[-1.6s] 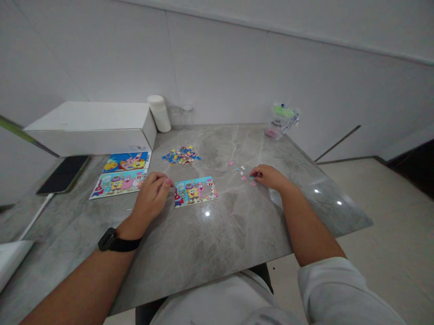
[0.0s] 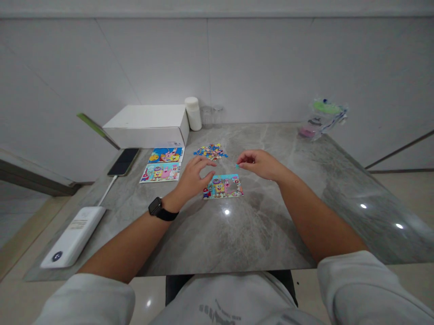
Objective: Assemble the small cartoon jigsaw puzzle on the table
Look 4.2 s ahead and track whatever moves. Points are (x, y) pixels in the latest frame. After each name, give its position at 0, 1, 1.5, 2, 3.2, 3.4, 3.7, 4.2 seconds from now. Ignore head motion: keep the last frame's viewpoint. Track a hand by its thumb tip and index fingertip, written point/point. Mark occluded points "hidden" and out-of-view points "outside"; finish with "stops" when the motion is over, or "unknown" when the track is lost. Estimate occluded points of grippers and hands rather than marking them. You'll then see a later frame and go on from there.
turquoise puzzle piece: (238, 165) (230, 179) (230, 178) (235, 172) (232, 178) hidden hidden hidden
left hand: (214, 172)/(217, 167) (226, 189)/(228, 186) (226, 190)/(228, 187) (226, 189)/(228, 185) (226, 185)/(226, 179) (224, 182)/(224, 177) stops
right hand: (238, 166)/(237, 166) (233, 179)/(230, 179) (232, 179)/(230, 180) (237, 173)/(235, 173) (234, 178)/(232, 178) (238, 169)/(235, 168) (269, 141)/(265, 140) (283, 166)/(280, 165)

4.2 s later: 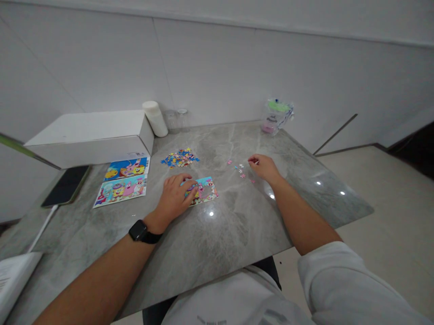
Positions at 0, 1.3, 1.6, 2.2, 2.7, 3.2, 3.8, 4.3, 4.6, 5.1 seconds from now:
pink puzzle piece: (253, 181) (240, 177) (212, 170) (195, 181) (194, 179) (195, 180) (198, 175) (207, 174) stops
left hand: (196, 188)/(197, 185) (184, 185)/(190, 178) (187, 185)/(191, 179) (192, 186)/(191, 181) (191, 183)/(190, 180) (190, 183)/(191, 179) (186, 185)/(193, 179) (188, 186)/(194, 182) stops
right hand: (251, 162)/(248, 162) (238, 179)/(241, 177) (210, 172)/(213, 170) (194, 180)/(196, 180) (196, 179)/(197, 181) (195, 180)/(198, 183) (198, 173)/(201, 174) (206, 174)/(208, 171) stops

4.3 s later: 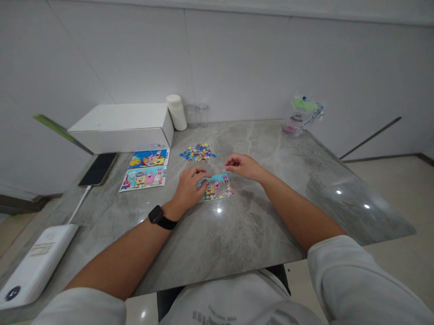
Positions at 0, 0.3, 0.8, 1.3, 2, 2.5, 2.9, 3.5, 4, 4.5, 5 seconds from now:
pink puzzle piece: (224, 171) (226, 171) (226, 169) (223, 181) (221, 181) (223, 176) (224, 176) (220, 184) stops
left hand: (206, 181)/(211, 177) (207, 182)/(213, 178) (207, 182)/(213, 179) (208, 188)/(216, 185) (210, 190)/(218, 189) (210, 189)/(217, 188) (210, 190)/(217, 187) (211, 191)/(218, 189) stops
right hand: (224, 170)/(226, 167) (225, 172)/(225, 170) (225, 171)/(223, 169) (225, 182)/(222, 181) (224, 181)/(219, 182) (225, 178)/(219, 177) (224, 177)/(223, 177) (222, 183)/(220, 184) stops

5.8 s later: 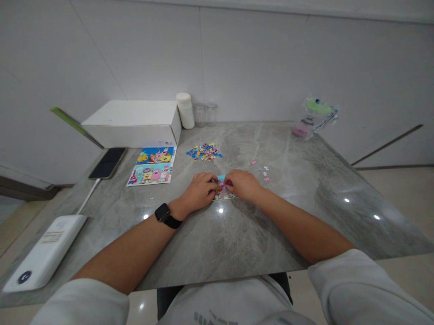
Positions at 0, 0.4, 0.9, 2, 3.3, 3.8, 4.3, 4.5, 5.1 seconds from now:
light blue patterned puzzle piece: (260, 169) (260, 169) (260, 169) (249, 171) (223, 175) (217, 180) stops
left hand: (215, 191)/(222, 191) (217, 191)/(222, 191) (213, 183)/(218, 180) (214, 180)/(218, 176) (215, 181)/(216, 176) (216, 181)/(216, 177) (214, 186)/(215, 182) (213, 187)/(215, 184) (214, 187)/(217, 185)
right hand: (226, 186)/(226, 185) (226, 185)/(226, 185) (264, 158)/(264, 159) (252, 174)/(250, 173) (225, 176)/(221, 172) (221, 183)/(217, 179) (223, 183)/(221, 182) stops

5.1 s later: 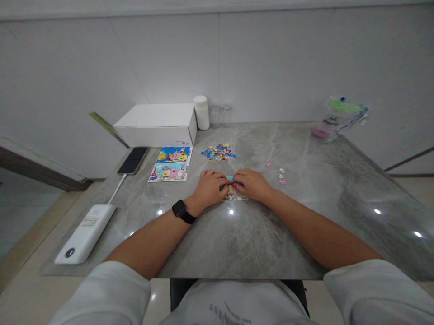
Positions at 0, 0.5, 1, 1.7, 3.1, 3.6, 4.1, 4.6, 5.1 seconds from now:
pink patterned puzzle piece: (282, 181) (282, 181) (282, 181) (282, 181) (239, 182) (236, 187) stops
right hand: (235, 185)/(233, 184) (239, 183)/(233, 184) (240, 184)/(233, 184) (288, 168)/(284, 168) (237, 183)/(238, 180) (235, 189)/(235, 184) (236, 191)/(234, 183) (240, 188)/(235, 184) (238, 191)/(237, 187)

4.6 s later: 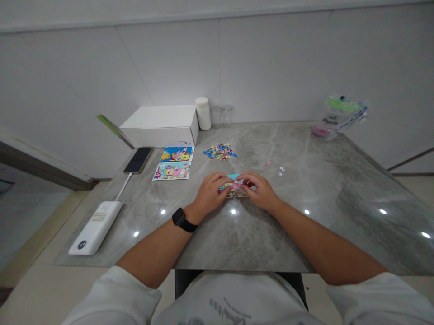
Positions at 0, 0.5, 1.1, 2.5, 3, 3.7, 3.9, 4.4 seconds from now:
pink patterned puzzle piece: (237, 184) (236, 185) (246, 183) (243, 187) stops
left hand: (232, 186)/(234, 183) (233, 186)/(234, 183) (237, 201)/(240, 197) (240, 206)/(243, 199) (240, 207)/(243, 199) (240, 207)/(243, 200) (240, 207)/(243, 200) (240, 200)/(244, 187)
right hand: (240, 186)/(235, 182) (238, 188)/(237, 184) (249, 185)/(246, 184) (246, 186)/(243, 186) (244, 188)/(243, 188) stops

